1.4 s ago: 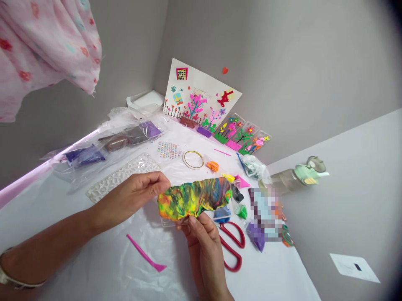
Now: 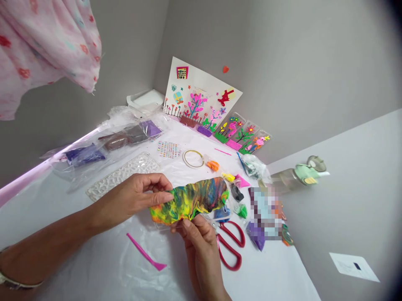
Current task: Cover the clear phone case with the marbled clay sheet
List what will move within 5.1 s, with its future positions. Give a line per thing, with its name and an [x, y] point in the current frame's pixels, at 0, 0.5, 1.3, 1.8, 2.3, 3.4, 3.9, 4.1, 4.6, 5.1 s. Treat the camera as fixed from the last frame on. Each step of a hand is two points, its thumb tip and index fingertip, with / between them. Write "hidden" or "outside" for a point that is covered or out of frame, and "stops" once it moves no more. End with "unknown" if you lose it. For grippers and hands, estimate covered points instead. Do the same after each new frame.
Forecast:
marbled clay sheet: [189, 200] [187, 201] [180, 203] [183, 202] [178, 204] [170, 219] [172, 216] [193, 207] [202, 203] [182, 266]
clear phone case: [190, 205] [188, 206] [182, 209] [184, 207] [180, 210] [172, 224] [173, 223] [195, 214] [202, 209] [179, 271]
left hand: [177, 198]/[170, 199] [175, 198]/[166, 199] [174, 194]/[163, 198] [176, 189]/[167, 198] [178, 194]/[172, 201] [178, 198]/[167, 204] [179, 192]/[172, 205] [174, 177]/[181, 204] [176, 198]/[182, 192] [144, 188]/[150, 200]
right hand: [185, 219]/[180, 224] [183, 220]/[177, 228] [177, 222]/[172, 229] [180, 221]/[174, 226] [176, 225]/[169, 233] [186, 216]/[181, 234] [189, 217]/[181, 232] [208, 211]/[193, 215] [210, 209]/[202, 202] [181, 231]/[177, 218]

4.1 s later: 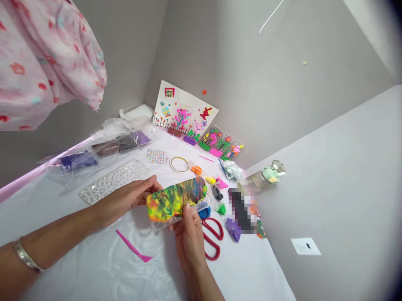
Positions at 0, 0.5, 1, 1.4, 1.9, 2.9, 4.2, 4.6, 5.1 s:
marbled clay sheet: [176, 200] [183, 196] [165, 239] [149, 258] [154, 246] [154, 250] [149, 252] [148, 253] [148, 257]
clear phone case: [177, 205] [183, 201] [163, 243] [143, 262] [150, 246] [149, 250] [145, 253] [144, 254] [144, 258]
left hand: [160, 175]/[166, 198] [162, 192]/[167, 188] [138, 178]/[142, 188] [165, 214]/[157, 224] [172, 206]/[172, 201] [169, 206]/[170, 206] [173, 213]/[168, 213] [172, 212]/[169, 212] [171, 207]/[166, 212]
right hand: [187, 202]/[176, 208] [189, 200]/[184, 197] [165, 219]/[163, 210] [164, 231]/[162, 226] [170, 217]/[168, 209] [167, 217]/[164, 213] [160, 222]/[157, 221] [159, 223]/[154, 217] [157, 223]/[155, 218]

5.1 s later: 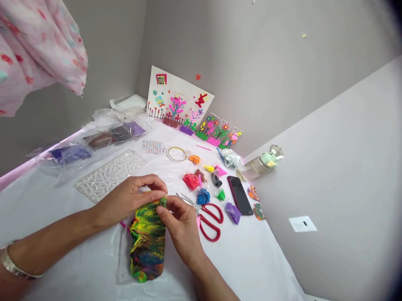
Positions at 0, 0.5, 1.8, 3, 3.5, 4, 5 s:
marbled clay sheet: [148, 239] [153, 223] [149, 224] [157, 234] stops
clear phone case: [144, 240] [148, 223] [145, 223] [153, 233] stops
left hand: [168, 192]/[164, 198] [168, 196]/[164, 194] [167, 191]/[170, 187] [167, 198]/[171, 200] [167, 199]/[171, 199] [166, 199]/[167, 195] [171, 200]/[170, 205]
right hand: [155, 208]/[153, 204] [170, 198]/[169, 194] [181, 199]/[181, 191] [174, 203]/[173, 200] [173, 204]/[171, 201] [172, 205]/[173, 199] [172, 204]/[171, 205]

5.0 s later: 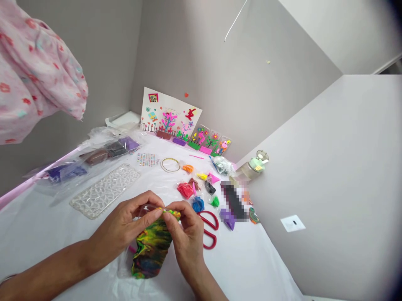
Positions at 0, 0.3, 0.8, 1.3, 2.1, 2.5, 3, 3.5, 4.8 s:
marbled clay sheet: [153, 244] [153, 243] [153, 242] [152, 244] [151, 243] [151, 243] [149, 247] [150, 246] [124, 242]
clear phone case: [148, 244] [149, 243] [149, 242] [148, 244] [147, 243] [148, 243] [145, 247] [145, 246] [126, 244]
left hand: [164, 208]/[164, 214] [162, 209]/[167, 205] [156, 207]/[158, 214] [163, 205]/[162, 214] [163, 215]/[165, 209] [163, 215]/[165, 209] [163, 212]/[169, 212] [162, 212]/[168, 214] [158, 195]/[161, 190]
right hand: [165, 213]/[164, 213] [167, 212]/[164, 213] [167, 210]/[164, 212] [166, 214]/[166, 210] [168, 215]/[163, 208] [169, 215]/[167, 207] [168, 214]/[170, 209] [168, 214]/[168, 213] [152, 237]/[146, 218]

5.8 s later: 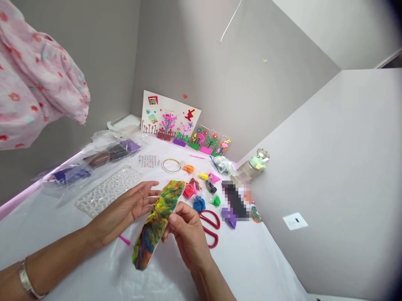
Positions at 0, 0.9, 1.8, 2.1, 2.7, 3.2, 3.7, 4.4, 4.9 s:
marbled clay sheet: [158, 222] [171, 206] [173, 207] [175, 204] [171, 202] [161, 215] [161, 202] [162, 203] [171, 200]
clear phone case: [158, 222] [171, 208] [173, 209] [175, 205] [171, 204] [160, 214] [158, 201] [159, 202] [170, 198]
left hand: [156, 183]/[162, 184] [160, 208]/[164, 210] [163, 207]/[164, 214] [162, 205]/[165, 203] [161, 206]/[165, 205] [161, 195]/[170, 193] [159, 191]/[158, 185] [162, 195]/[161, 189] [164, 204]/[160, 193]
right hand: [170, 215]/[170, 220] [167, 212]/[160, 220] [164, 214]/[158, 222] [173, 207]/[166, 212] [176, 205]/[170, 208] [182, 207]/[180, 214] [169, 208]/[168, 212] [175, 203]/[171, 214] [172, 204]/[171, 199]

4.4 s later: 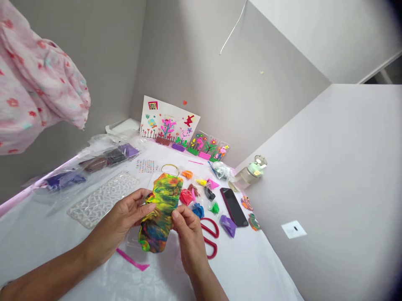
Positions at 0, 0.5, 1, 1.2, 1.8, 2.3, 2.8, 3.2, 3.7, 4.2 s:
marbled clay sheet: [160, 212] [169, 208] [168, 216] [168, 215] [165, 210] [164, 209] [165, 205] [166, 204] [172, 201] [178, 199]
clear phone case: [156, 211] [168, 206] [167, 213] [168, 212] [165, 207] [164, 206] [164, 203] [165, 201] [171, 198] [177, 196]
left hand: [161, 203]/[159, 197] [162, 213]/[158, 200] [160, 214]/[154, 216] [161, 213]/[155, 217] [158, 205]/[151, 215] [158, 209]/[154, 211] [159, 210]/[157, 198] [159, 204]/[159, 197] [155, 197]/[158, 198] [157, 206]/[149, 213]
right hand: [173, 211]/[169, 223] [171, 213]/[170, 207] [160, 222]/[158, 230] [159, 222]/[157, 228] [173, 213]/[164, 216] [179, 209]/[162, 208] [164, 218]/[163, 212] [168, 216]/[166, 209] [174, 210]/[175, 209] [173, 212]/[174, 207]

